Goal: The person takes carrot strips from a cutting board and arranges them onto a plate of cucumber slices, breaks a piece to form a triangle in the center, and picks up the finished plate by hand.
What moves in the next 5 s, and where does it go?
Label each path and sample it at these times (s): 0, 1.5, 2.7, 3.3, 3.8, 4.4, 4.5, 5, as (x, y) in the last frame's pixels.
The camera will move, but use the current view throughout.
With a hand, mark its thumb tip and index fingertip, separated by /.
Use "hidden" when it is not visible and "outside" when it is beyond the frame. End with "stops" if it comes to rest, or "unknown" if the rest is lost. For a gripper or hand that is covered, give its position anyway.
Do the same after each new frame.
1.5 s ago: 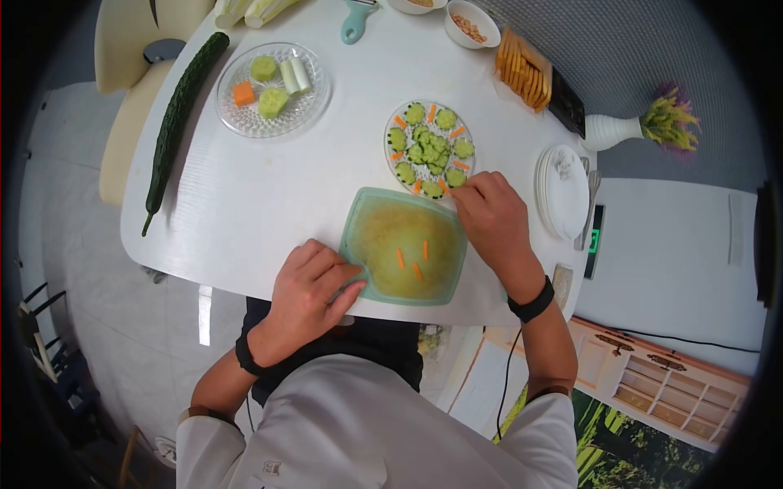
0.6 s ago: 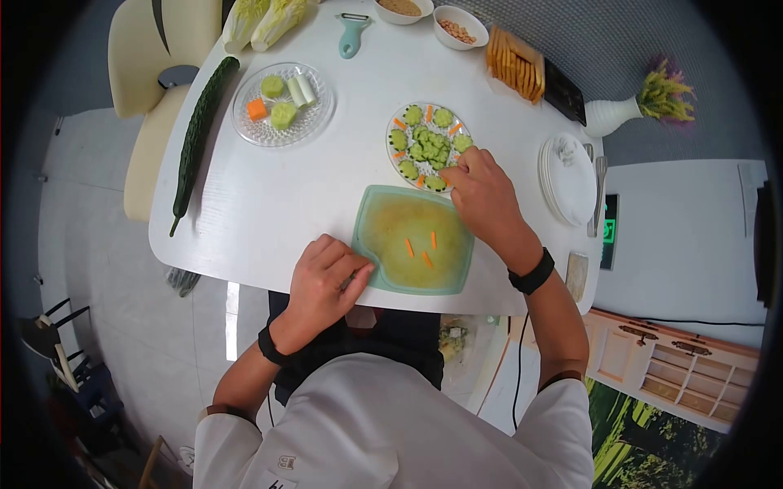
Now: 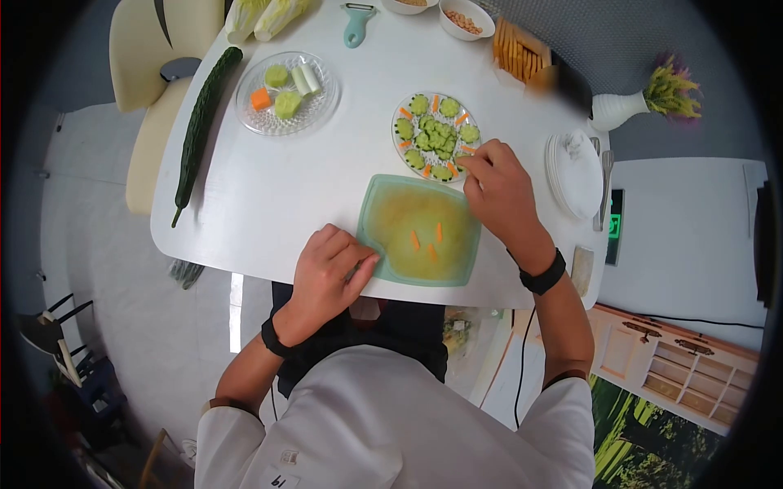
thin orange carrot strip: (432, 253) (435, 252) (422, 299) (413, 290) (410, 289) (461, 173) (459, 150) (446, 132)
left hand: (370, 259)/(368, 256) (372, 259)/(369, 262) (419, 302)/(424, 292) (403, 287)/(402, 277) (397, 289)/(398, 282) (359, 270)/(358, 252) (350, 268)/(350, 250) (345, 262)/(349, 248)
right hand: (473, 176)/(463, 170) (438, 255)/(447, 257) (420, 295)/(420, 290) (419, 296)/(424, 290) (419, 297)/(423, 292) (466, 180)/(471, 175) (470, 159)/(475, 155) (454, 142)/(461, 139)

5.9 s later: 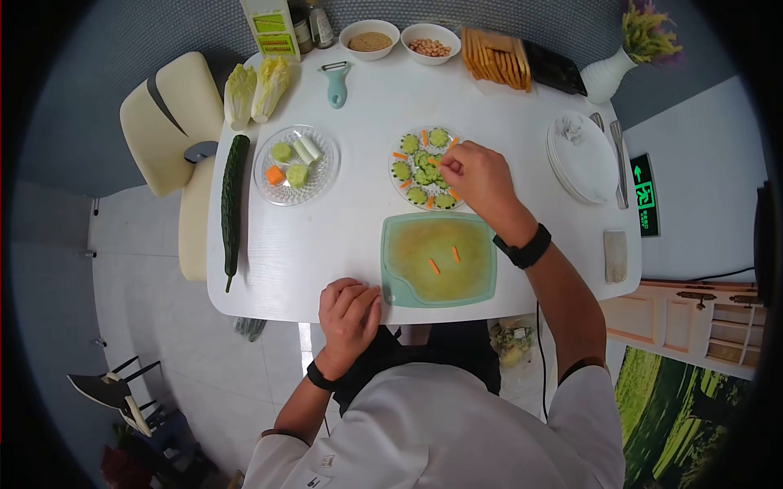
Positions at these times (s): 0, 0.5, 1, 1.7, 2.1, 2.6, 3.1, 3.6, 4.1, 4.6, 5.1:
thin orange carrot strip: (456, 253) (456, 253) (456, 253) (456, 253) (456, 253) (456, 253) (456, 253) (454, 258) (450, 269) (446, 280) (433, 314)
left hand: (374, 297)/(376, 289) (375, 297)/(375, 288) (374, 298)/(374, 289) (374, 296)/(373, 286) (374, 295)/(373, 284) (373, 296)/(373, 287) (374, 294)/(373, 284) (374, 297)/(372, 289) (373, 298)/(372, 291) (386, 310)/(384, 301) (423, 324)/(426, 317)
right hand: (444, 166)/(449, 163) (444, 166)/(450, 166) (444, 163)/(450, 160) (445, 159)/(447, 152) (439, 160)/(439, 154) (440, 159)/(440, 152) (447, 154)/(445, 147) (469, 252)/(460, 249) (467, 253)/(468, 254) (454, 287)/(451, 280) (438, 318)/(438, 309)

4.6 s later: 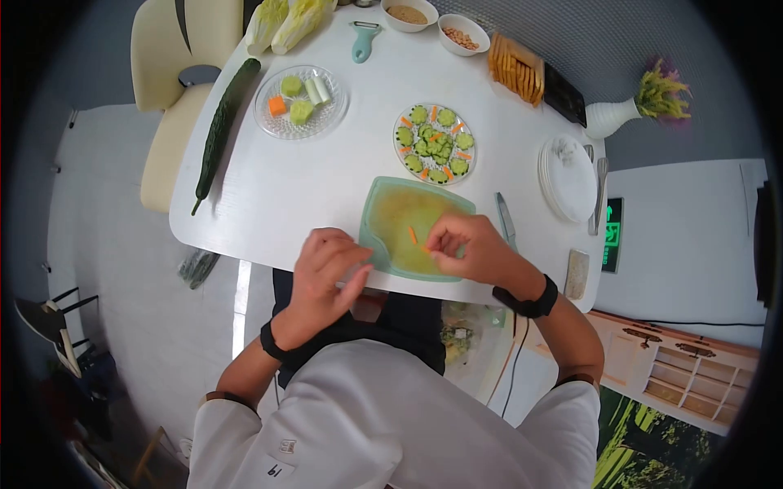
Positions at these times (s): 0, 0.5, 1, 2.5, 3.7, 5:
thin orange carrot strip: (426, 251) (413, 279) (419, 265) (436, 145) stops
left hand: (365, 265)/(368, 254) (403, 285)/(413, 276) (409, 273)/(413, 267) (359, 252)/(360, 242) (359, 254)/(359, 245) (399, 258)/(402, 241)
right hand: (435, 257)/(435, 249) (421, 282)/(421, 272) (430, 274)/(437, 270) (447, 146)/(455, 144) (421, 235)/(427, 229) (424, 243)/(427, 240)

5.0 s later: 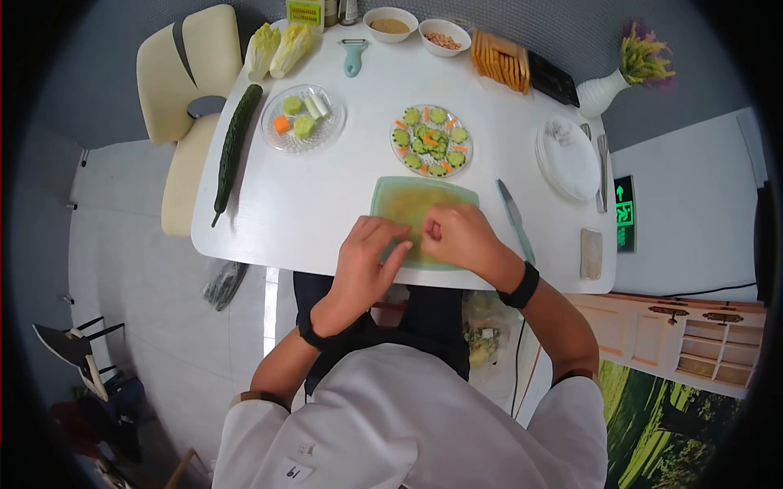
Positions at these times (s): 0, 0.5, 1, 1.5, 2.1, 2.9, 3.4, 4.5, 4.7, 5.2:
thin orange carrot strip: (420, 235) (425, 233) (427, 227) (413, 232) (423, 211) (437, 183) (440, 137) stops
left hand: (404, 247)/(405, 230) (402, 245)/(409, 229) (414, 238)/(414, 228) (408, 228)/(411, 228) (416, 232)/(417, 234) (411, 219)/(412, 216) (377, 223)/(379, 221) stops
right hand: (429, 233)/(433, 230) (435, 235)/(438, 227) (428, 233)/(432, 232) (420, 242)/(422, 226) (423, 246)/(427, 230) (440, 197)/(440, 176) (446, 142)/(442, 128) stops

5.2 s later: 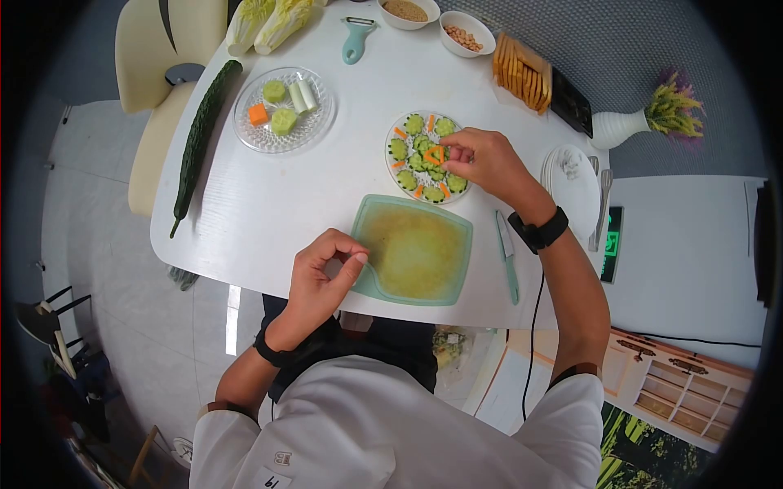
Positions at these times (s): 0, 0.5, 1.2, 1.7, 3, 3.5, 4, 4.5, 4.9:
knife with a mint green handle: (508, 257) (508, 257) (508, 257) (508, 257) (509, 255) (507, 232) (521, 236) hidden hidden
left hand: (361, 257)/(360, 255) (360, 256)/(360, 256) (390, 327)/(385, 325) (404, 378)/(407, 355) (361, 379)/(361, 368) (347, 378)/(345, 366) (344, 372)/(342, 360) (357, 174)/(352, 154) (371, 137)/(376, 128)
right hand: (448, 166)/(444, 145) (447, 166)/(443, 145) (398, 328)/(402, 337) (377, 365)/(372, 365) (508, 290)/(527, 280) (499, 244)/(516, 240) (521, 247)/(540, 244) (494, 196)/(486, 194) (477, 175)/(469, 173)

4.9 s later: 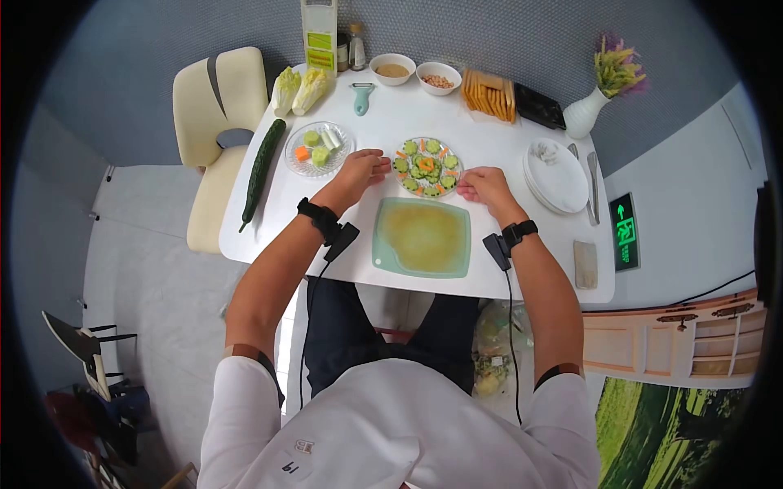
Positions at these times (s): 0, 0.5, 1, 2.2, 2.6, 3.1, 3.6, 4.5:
left hand: (379, 156)/(383, 154) (383, 170)/(388, 167) (385, 175)/(389, 171) (343, 310)/(344, 299) (317, 304)/(316, 295) (312, 309)/(308, 301) (345, 298)/(342, 290) (352, 293)/(351, 278)
right hand: (464, 174)/(459, 176) (458, 163)/(456, 163) (459, 160)/(455, 158) (448, 312)/(448, 304) (451, 316)/(449, 307) (487, 352)/(484, 342) (453, 315)/(455, 305) (447, 291)/(458, 278)

